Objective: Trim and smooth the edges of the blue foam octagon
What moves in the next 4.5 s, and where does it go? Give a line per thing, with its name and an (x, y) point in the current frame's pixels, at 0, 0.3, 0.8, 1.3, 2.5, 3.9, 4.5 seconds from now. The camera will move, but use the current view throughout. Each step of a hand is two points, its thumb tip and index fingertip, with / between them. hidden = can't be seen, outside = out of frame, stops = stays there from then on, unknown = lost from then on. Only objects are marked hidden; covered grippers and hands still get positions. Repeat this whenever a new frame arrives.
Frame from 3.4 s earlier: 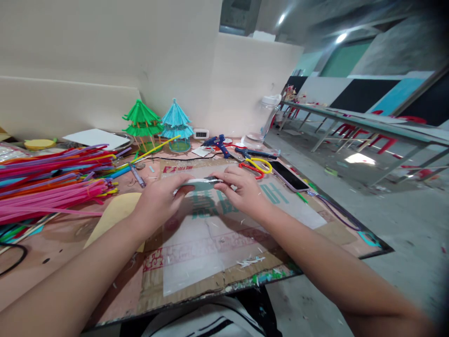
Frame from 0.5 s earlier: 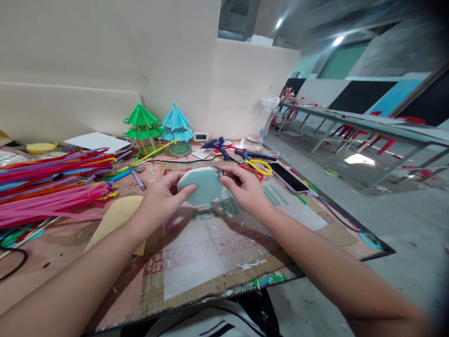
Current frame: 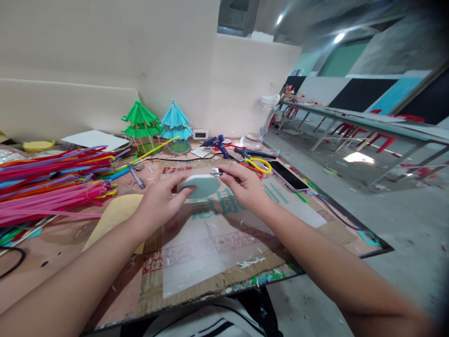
small metal blade: (217, 172) (214, 175) (213, 179) (213, 177) (212, 180) (215, 174) (216, 177)
right hand: (220, 176)/(213, 169) (217, 180)/(210, 175) (216, 181)/(210, 178) (217, 180)/(212, 177) (215, 183)/(209, 179) (218, 178)/(212, 173) (218, 180)/(212, 175)

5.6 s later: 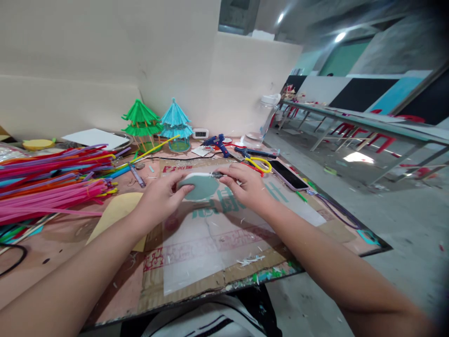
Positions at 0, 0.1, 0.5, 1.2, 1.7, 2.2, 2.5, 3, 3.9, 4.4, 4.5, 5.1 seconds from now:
blue foam octagon: (199, 185) (199, 186) (200, 189) (199, 189) (200, 189) (201, 189) (199, 185) (194, 196) (194, 179) (198, 184) stops
small metal blade: (217, 174) (216, 175) (214, 177) (215, 177) (214, 177) (220, 166) (218, 174) (213, 182) (219, 169) (212, 177) (210, 179) (208, 181)
left hand: (192, 185)/(195, 179) (192, 186)/(195, 180) (194, 188)/(197, 183) (194, 188)/(196, 183) (194, 188)/(197, 182) (196, 187)/(197, 182) (197, 183)/(194, 175) (177, 162)/(180, 173) (189, 181)/(189, 182) (187, 187)/(193, 184) stops
right hand: (219, 178)/(213, 173) (218, 179)/(213, 174) (217, 182)/(211, 176) (218, 182)/(213, 176) (217, 181)/(211, 176) (222, 170)/(216, 168) (213, 179)/(214, 182) (205, 187)/(211, 193) (218, 174)/(216, 171) (214, 181)/(210, 177) (212, 184)/(209, 178) (210, 186)/(206, 180)

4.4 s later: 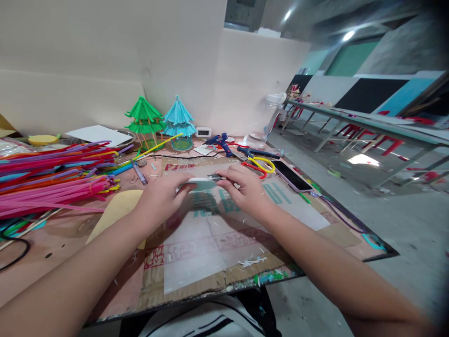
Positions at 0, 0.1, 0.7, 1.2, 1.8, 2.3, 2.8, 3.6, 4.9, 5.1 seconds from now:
blue foam octagon: (201, 183) (201, 183) (199, 184) (201, 180) (200, 183) (200, 183) (199, 180) (202, 187) (190, 196) (188, 198)
small metal blade: (215, 177) (213, 178) (211, 180) (223, 172) (218, 175) (214, 179) (220, 172) (225, 171) (220, 176) (221, 174)
left hand: (190, 186)/(195, 183) (190, 187)/(196, 184) (191, 188)/(197, 185) (196, 183)/(194, 177) (193, 183)/(196, 178) (193, 187)/(196, 183) (197, 179)/(188, 173) (195, 176)/(193, 177) unknown
right hand: (217, 181)/(213, 177) (215, 183)/(211, 177) (213, 185)/(209, 179) (218, 179)/(218, 176) (218, 179)/(213, 173) (216, 182)/(211, 178) (217, 176)/(218, 180) (219, 175)/(223, 184) (214, 183)/(211, 190) (213, 180)/(211, 188)

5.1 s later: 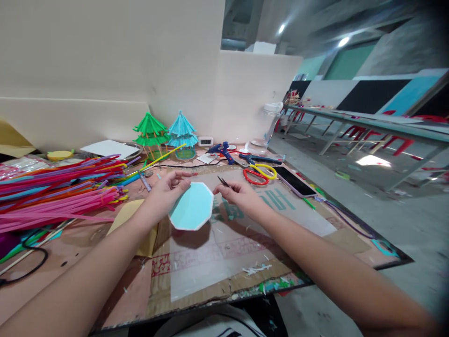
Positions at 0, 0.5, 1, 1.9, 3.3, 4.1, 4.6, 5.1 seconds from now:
blue foam octagon: (192, 206) (203, 201) (203, 194) (202, 192) (205, 196) (205, 195) stops
small metal blade: (223, 182) (223, 181) (217, 186) (216, 188) (218, 182) (214, 190) (217, 183) (218, 186)
left hand: (195, 180)/(192, 177) (202, 193)/(201, 194) (199, 196)/(198, 196) (196, 196)/(199, 197) (203, 192)/(206, 190) (197, 198)/(205, 194) (196, 191)/(201, 187) (196, 194)/(201, 189)
right hand: (215, 188)/(214, 195) (218, 187)/(216, 188) (219, 189)/(213, 184) (217, 191)/(212, 187) (222, 184)/(215, 181) (217, 192)/(212, 190) (222, 186)/(216, 183) (222, 188)/(215, 187)

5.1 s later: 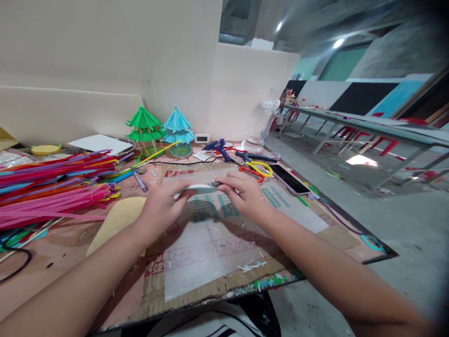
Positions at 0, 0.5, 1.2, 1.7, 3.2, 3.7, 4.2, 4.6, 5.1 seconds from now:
blue foam octagon: (199, 189) (198, 185) (199, 185) (199, 187) (197, 184) (198, 188) (195, 185) (190, 182) (189, 180)
small metal blade: (214, 183) (216, 180) (218, 178) (214, 184) (216, 177) (216, 178) (216, 179) (218, 170) (209, 161)
left hand: (192, 191)/(197, 187) (188, 188)/(195, 181) (187, 188)/(195, 181) (188, 190)/(196, 185) (189, 187)/(195, 180) (191, 189)/(196, 185) (187, 187)/(193, 182) (185, 182)/(190, 176) (185, 182)/(188, 178)
right hand: (218, 186)/(212, 184) (221, 183)/(214, 179) (222, 181)/(216, 177) (219, 186)/(212, 182) (220, 180)/(214, 177) (221, 181)/(215, 177) (218, 182)/(214, 177) (222, 172)/(216, 168) (213, 165)/(209, 162)

